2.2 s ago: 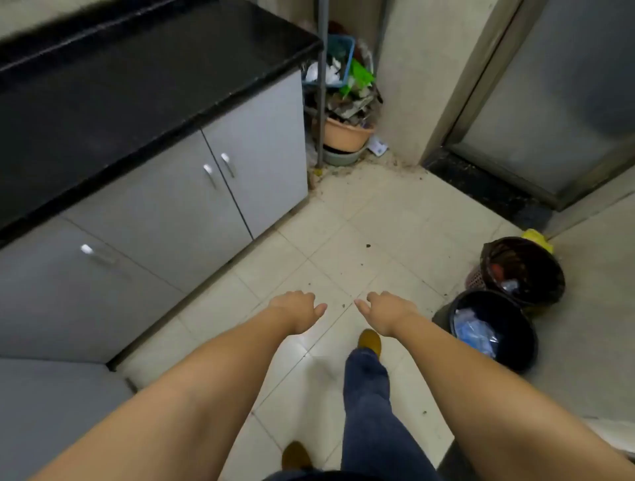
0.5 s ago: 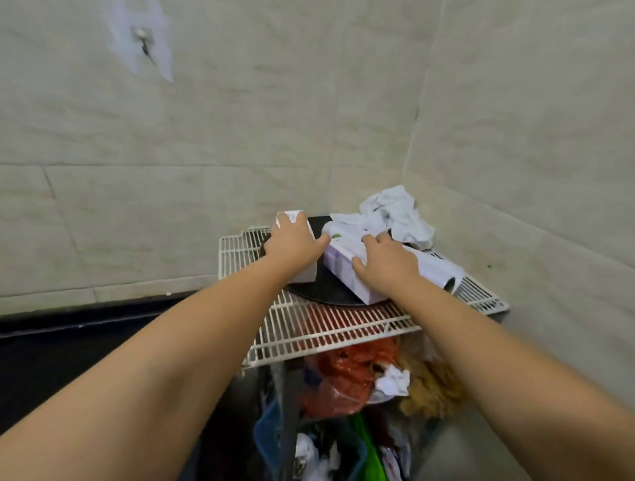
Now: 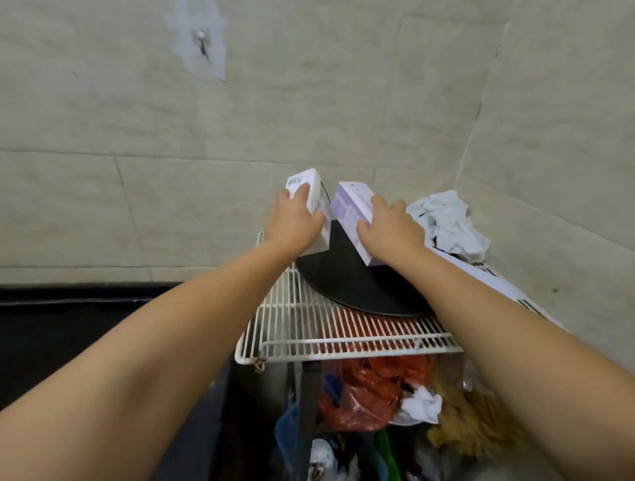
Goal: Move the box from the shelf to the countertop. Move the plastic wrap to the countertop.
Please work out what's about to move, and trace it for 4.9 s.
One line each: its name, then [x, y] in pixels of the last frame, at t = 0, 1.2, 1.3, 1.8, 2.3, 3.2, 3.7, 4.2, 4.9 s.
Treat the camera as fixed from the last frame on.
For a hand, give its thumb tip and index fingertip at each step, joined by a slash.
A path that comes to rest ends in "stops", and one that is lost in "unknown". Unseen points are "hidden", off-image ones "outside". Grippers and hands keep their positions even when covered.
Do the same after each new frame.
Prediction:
white rectangular tissue pack: [311, 208] outside outside stops
purple and white carton: [357, 218] [84, 393] [98, 389] [98, 389] [98, 389] [98, 389] [97, 397] [93, 392] outside
thick plastic wrap roll: [476, 277] hidden hidden [410, 268] [420, 263] [218, 221] [138, 311] [172, 347] outside
printed white wrapping paper: [483, 280] hidden hidden [426, 274] [412, 259] [207, 215] [129, 306] [165, 344] outside
left hand: [320, 211]/[305, 188] outside outside [288, 259]/[294, 257] [360, 283]/[365, 278] [159, 271]/[167, 263] [116, 363]/[98, 345] [116, 388]/[85, 365] outside
right hand: [364, 218]/[376, 200] [80, 385]/[112, 363] [96, 352]/[124, 333] [341, 249]/[348, 236] [411, 281]/[431, 239] [223, 233]/[245, 218] [138, 321]/[169, 300] [168, 359]/[194, 336] outside

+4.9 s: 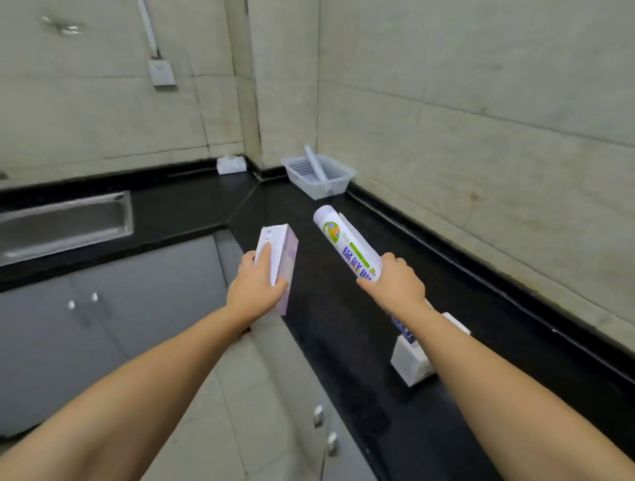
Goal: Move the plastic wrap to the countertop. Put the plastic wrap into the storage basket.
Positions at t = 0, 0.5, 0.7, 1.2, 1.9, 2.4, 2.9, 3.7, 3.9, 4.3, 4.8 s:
purple and white carton: [277, 266] [231, 224] [253, 213] [292, 211] [293, 206] [289, 172] [289, 167] [292, 154] [296, 155] [298, 154] [295, 161]
thick plastic wrap roll: [368, 268] [316, 248] [329, 246] [350, 266] [350, 273] [345, 279] stops
printed white wrapping paper: [364, 264] [314, 244] [326, 242] [349, 263] [354, 276] [343, 287] stops
left hand: [283, 274]/[269, 243] [227, 229]/[221, 212] [248, 217]/[244, 201] [286, 213]/[292, 197] [289, 204]/[296, 199] [292, 178]/[304, 166] [293, 175]/[306, 164] [293, 161]/[305, 150] [297, 163]/[306, 152] [298, 165]/[308, 148] [300, 170]/[310, 157]
right hand: [358, 279]/[383, 267] [284, 234]/[306, 228] [298, 226]/[317, 223] [318, 228]/[335, 229] [309, 218]/[335, 220] [293, 166]/[306, 165] [295, 164]/[303, 163] [291, 156]/[296, 154] [292, 157]/[294, 161] [307, 154]/[312, 145] [302, 163]/[305, 166]

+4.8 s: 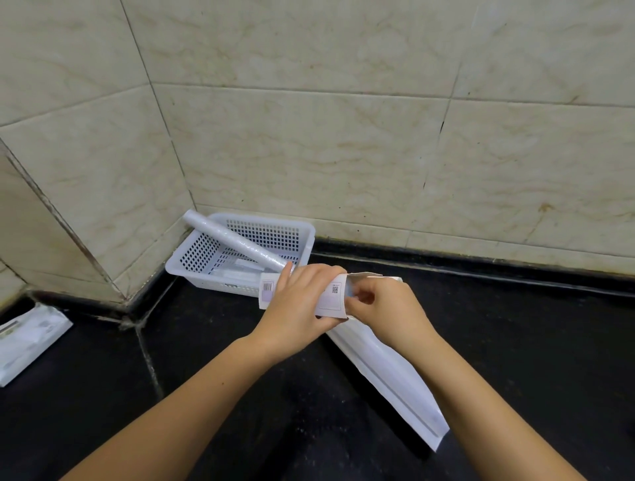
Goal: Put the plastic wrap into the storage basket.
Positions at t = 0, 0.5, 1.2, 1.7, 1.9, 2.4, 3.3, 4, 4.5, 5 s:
purple and white carton: [306, 293] [297, 293] [276, 379] [268, 378] stops
thick plastic wrap roll: [385, 369] [385, 369] [385, 369] [385, 369] [385, 369] [385, 369] [385, 296] [247, 236] [241, 244] [237, 243]
folded bundle of blue-strip zip bags: [355, 288] [360, 296] [319, 274] [232, 270] [233, 277] [237, 272] stops
left hand: [347, 311]/[346, 271] [334, 310]/[338, 274] [293, 351]/[288, 318] [232, 290]/[229, 287] [233, 292]/[229, 287] [285, 296]/[289, 287] [326, 371]/[321, 369] [241, 279]/[231, 291] [242, 277]/[232, 290] [391, 272]/[380, 279]
right hand: [342, 297]/[341, 295] [355, 308]/[366, 311] [341, 276]/[337, 280] [247, 265]/[240, 260] [261, 285]/[239, 273] [353, 276]/[341, 268] [379, 297]/[385, 273] [243, 235]/[245, 215] [256, 241]/[257, 223] [430, 275]/[436, 258]

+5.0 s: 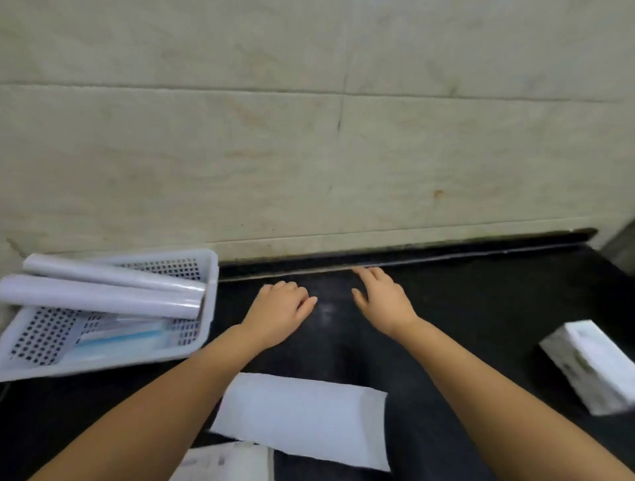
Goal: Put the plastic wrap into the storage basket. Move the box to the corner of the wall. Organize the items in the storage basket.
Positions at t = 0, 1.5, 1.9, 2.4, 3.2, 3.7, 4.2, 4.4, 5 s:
white rectangular tissue pack: [591, 366] [347, 390] outside outside outside outside outside stops
left hand: [314, 295]/[303, 304] [266, 435]/[266, 436] outside outside outside outside outside outside [75, 345]/[81, 333]
right hand: [354, 288]/[355, 265] [319, 364]/[323, 301] outside outside outside outside outside [32, 342]/[11, 355] [126, 354]/[135, 330]

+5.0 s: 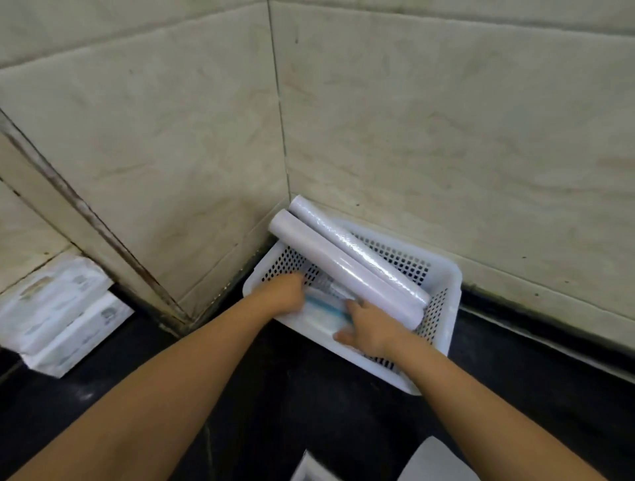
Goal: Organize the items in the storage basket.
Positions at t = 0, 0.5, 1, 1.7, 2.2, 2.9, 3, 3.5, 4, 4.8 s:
thick plastic wrap roll: [345, 270] [345, 270] [345, 270] [345, 270] [345, 270] [345, 270] [345, 270] [340, 258] [374, 207] [354, 247]
folded bundle of blue-strip zip bags: [325, 312] [330, 316] [366, 285] [380, 277] [323, 278] hidden hidden hidden hidden hidden
clear zip bags with white band: hidden hidden [340, 321] [362, 335] [306, 317] [330, 317] stops
thin shiny plastic wrap roll: [360, 250] [360, 250] [360, 250] [360, 250] [360, 250] [360, 250] [360, 250] [360, 250] [357, 250] [343, 267]
left hand: [298, 294]/[302, 282] [300, 292]/[306, 295] [314, 293]/[317, 285] [334, 332]/[349, 319] [284, 298]/[284, 301] [303, 301]/[311, 284] [313, 308]/[315, 269] [307, 266]/[305, 274] [338, 256]/[364, 231] [315, 285]/[341, 257]
right hand: [334, 332]/[344, 307] [338, 337]/[345, 303] [373, 295]/[371, 286] [389, 289]/[385, 275] [334, 299]/[329, 291] [358, 291]/[366, 305] [364, 277]/[367, 267] [342, 273]/[360, 257] [380, 235]/[395, 218] [374, 257]/[379, 229]

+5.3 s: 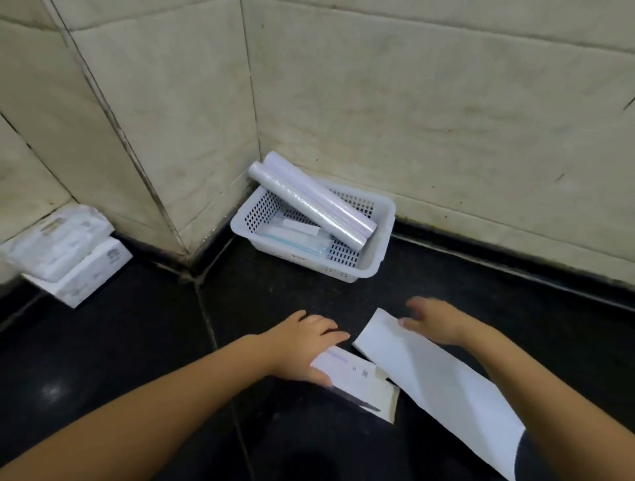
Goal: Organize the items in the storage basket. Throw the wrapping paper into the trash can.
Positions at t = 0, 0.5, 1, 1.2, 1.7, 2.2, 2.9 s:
purple and white carton: [342, 375] [327, 360] [567, 435] outside hidden hidden hidden
printed white wrapping paper: [444, 387] [438, 419] outside outside hidden hidden hidden
left hand: [331, 375]/[347, 330] [331, 402]/[313, 361] outside/[580, 435] outside unknown
right hand: [400, 320]/[406, 306] [470, 387]/[461, 395] outside unknown

